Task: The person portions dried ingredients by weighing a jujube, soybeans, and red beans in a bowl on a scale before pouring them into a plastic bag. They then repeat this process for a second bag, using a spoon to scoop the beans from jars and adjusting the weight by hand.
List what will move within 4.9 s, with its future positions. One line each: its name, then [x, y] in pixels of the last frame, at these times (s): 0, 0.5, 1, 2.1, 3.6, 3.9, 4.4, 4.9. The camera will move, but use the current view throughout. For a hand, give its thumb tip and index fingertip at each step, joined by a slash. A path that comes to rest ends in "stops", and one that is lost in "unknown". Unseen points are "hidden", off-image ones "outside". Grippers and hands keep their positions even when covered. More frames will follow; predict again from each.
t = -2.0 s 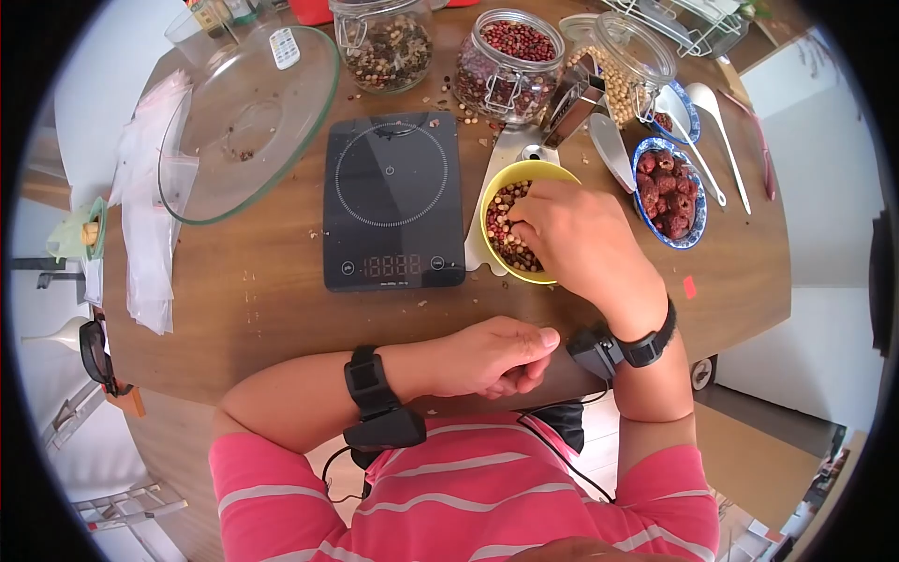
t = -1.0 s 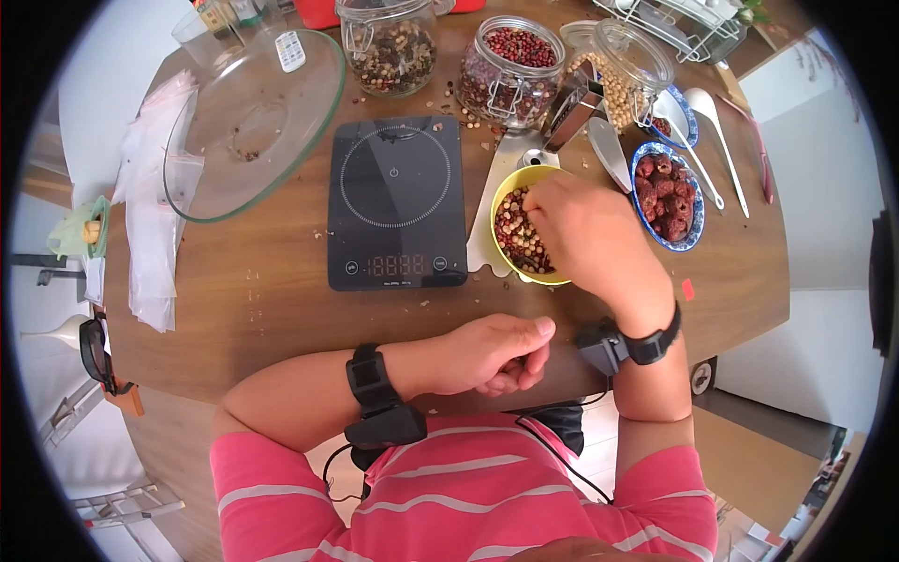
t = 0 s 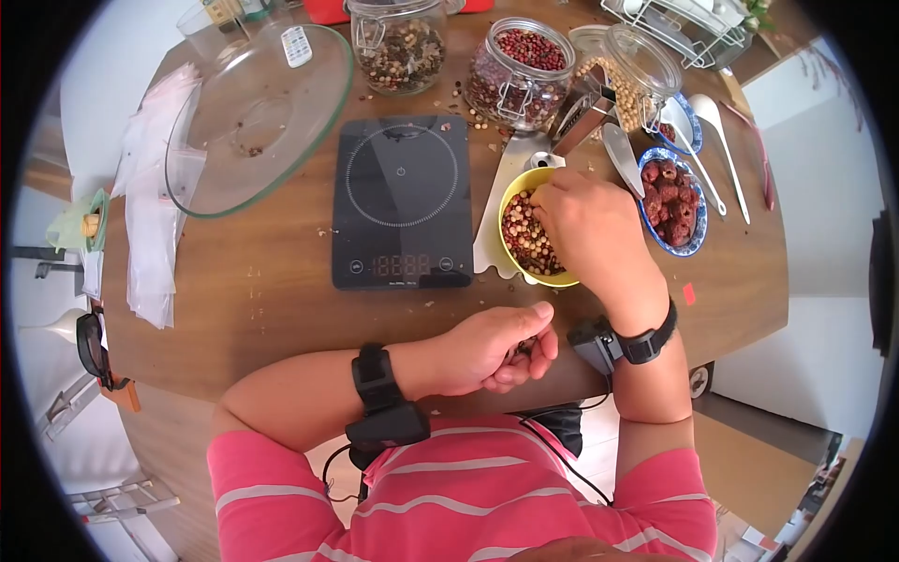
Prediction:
left hand: [542, 301]/[546, 356] [526, 276]/[546, 346] [531, 281]/[547, 350] [538, 292]/[545, 358] [543, 301]/[548, 361] [537, 293]/[545, 361] [520, 270]/[550, 333] [525, 272]/[546, 345]
right hand: [549, 212]/[553, 203] [552, 272]/[553, 256] [523, 224]/[523, 213] [547, 230]/[542, 215] [514, 228]/[519, 227] [537, 227]/[542, 225] [540, 348]/[534, 342] [554, 328]/[545, 314]

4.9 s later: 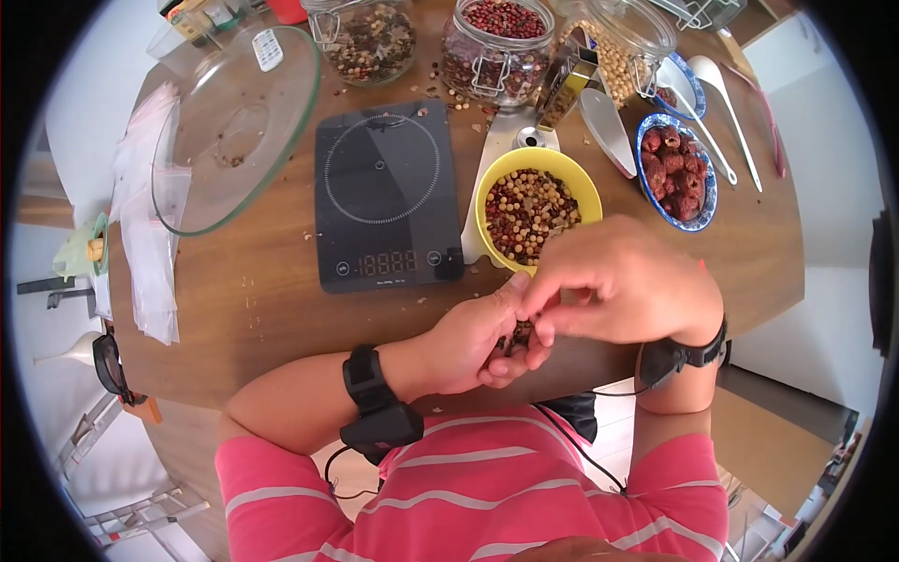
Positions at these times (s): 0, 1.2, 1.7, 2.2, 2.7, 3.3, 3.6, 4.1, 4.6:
left hand: [516, 262]/[544, 339] [523, 271]/[546, 352] [512, 262]/[545, 341] [526, 275]/[545, 347] [531, 278]/[547, 350] [531, 283]/[546, 353] stops
right hand: [548, 324]/[537, 310] [535, 220]/[530, 209] [563, 302]/[555, 287] [531, 241]/[527, 227] [522, 226]/[528, 221] [532, 223]/[521, 212] [521, 223]/[511, 214] [528, 216]/[530, 213] [520, 226]/[515, 219]

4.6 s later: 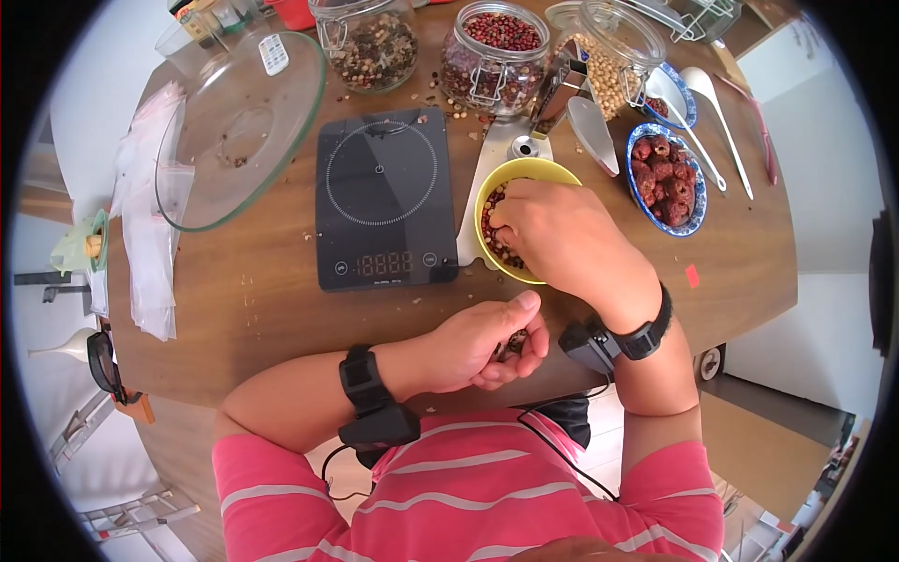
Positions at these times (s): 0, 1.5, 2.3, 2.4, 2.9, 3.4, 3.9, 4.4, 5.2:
left hand: [525, 288]/[537, 354] [518, 276]/[536, 350] [523, 284]/[537, 354] [524, 286]/[537, 354] [513, 271]/[536, 346] [511, 269]/[537, 344] [510, 270]/[535, 340] [523, 284]/[537, 351] [527, 285]/[539, 354]
right hand: [513, 230]/[509, 223] [545, 204]/[533, 183] [539, 203]/[534, 197] [549, 201]/[545, 195] [576, 212]/[569, 197] [583, 224]/[575, 210] [569, 205]/[560, 187] [558, 200]/[554, 178] [549, 202]/[546, 182]

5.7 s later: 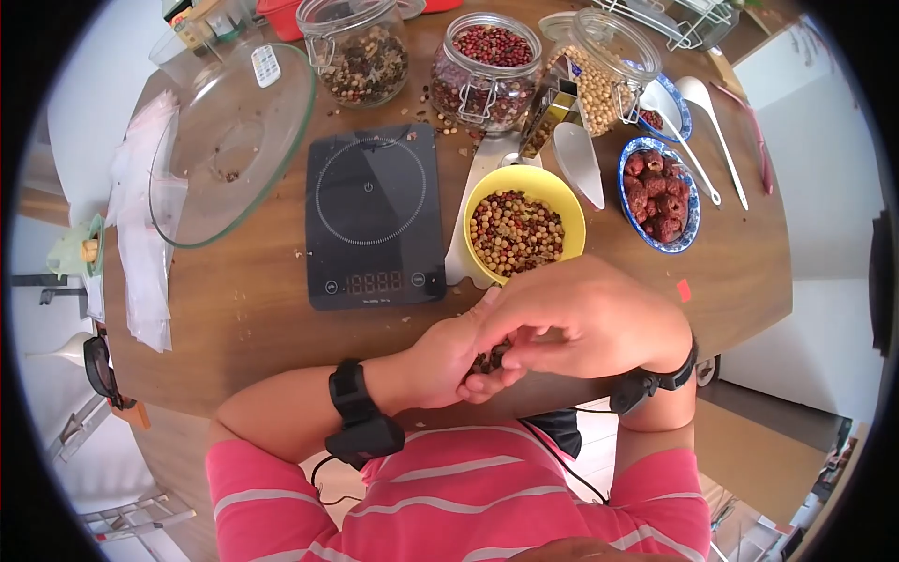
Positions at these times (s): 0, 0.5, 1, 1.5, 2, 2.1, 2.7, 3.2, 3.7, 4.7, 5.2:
yellow bowl of mixed beans: [524, 226] [524, 226] [524, 226] [524, 226] [526, 230] [525, 230] [526, 248] [536, 237] [539, 237] [516, 245] [516, 245]
left hand: [498, 281]/[526, 352] [499, 303]/[499, 371] outside outside [395, 177]/[421, 161] [371, 181]/[390, 165] [475, 293]/[480, 277] [454, 279]/[450, 278] [436, 259]/[435, 264] [433, 273]/[450, 251] [477, 388]/[483, 398]
right hand: [517, 348]/[500, 339] [582, 182]/[574, 177] [581, 169]/[574, 164] [572, 170]/[569, 166] [572, 204]/[572, 191] [576, 203]/[572, 191] [570, 205]/[567, 191] [594, 199]/[587, 189] [592, 202]/[585, 191] [510, 249]/[490, 235] [497, 256]/[477, 245]

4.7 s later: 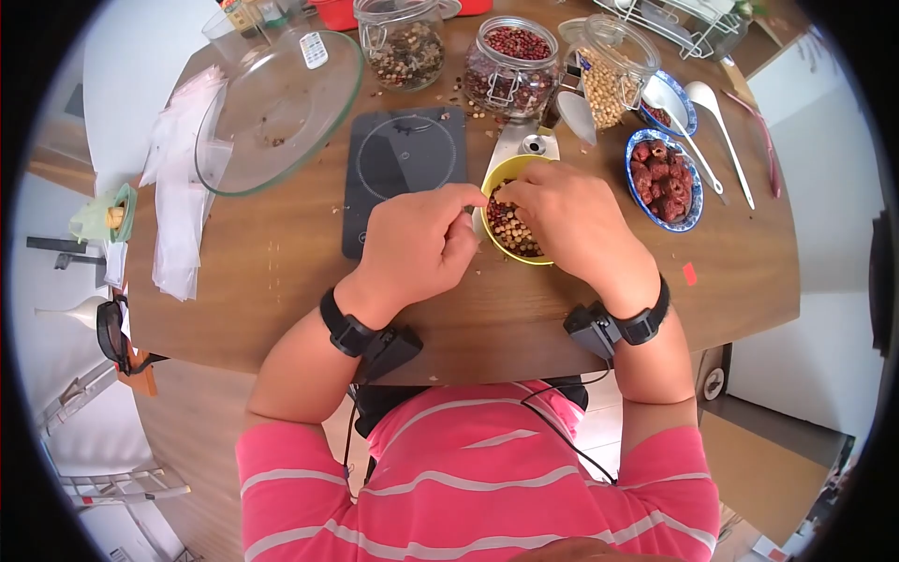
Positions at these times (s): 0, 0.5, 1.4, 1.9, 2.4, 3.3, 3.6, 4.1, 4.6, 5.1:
left hand: [460, 220]/[476, 202] [492, 331]/[497, 346] [504, 222]/[525, 295] [517, 244]/[520, 308] unknown
right hand: [528, 207]/[511, 195] [516, 214]/[499, 206] [538, 248]/[531, 236] [549, 208]/[546, 198] [560, 194]/[562, 194] [538, 188]/[529, 174] [540, 200]/[530, 189] [555, 225]/[555, 220] [570, 199]/[564, 188] [559, 193]/[554, 178]

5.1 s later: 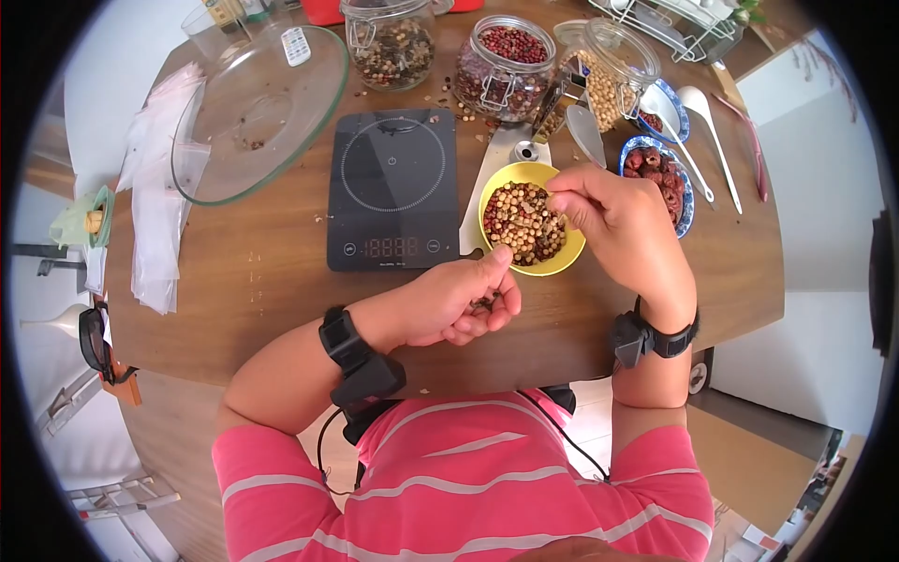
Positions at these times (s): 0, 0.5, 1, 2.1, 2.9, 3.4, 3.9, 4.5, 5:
right hand: [557, 207]/[553, 192] [554, 234]/[554, 213] [563, 213]/[560, 213] [559, 213]/[551, 207] [574, 200]/[571, 189] [526, 266]/[515, 253] [554, 202]/[542, 187] [539, 209]/[535, 198] [566, 197]/[567, 184]

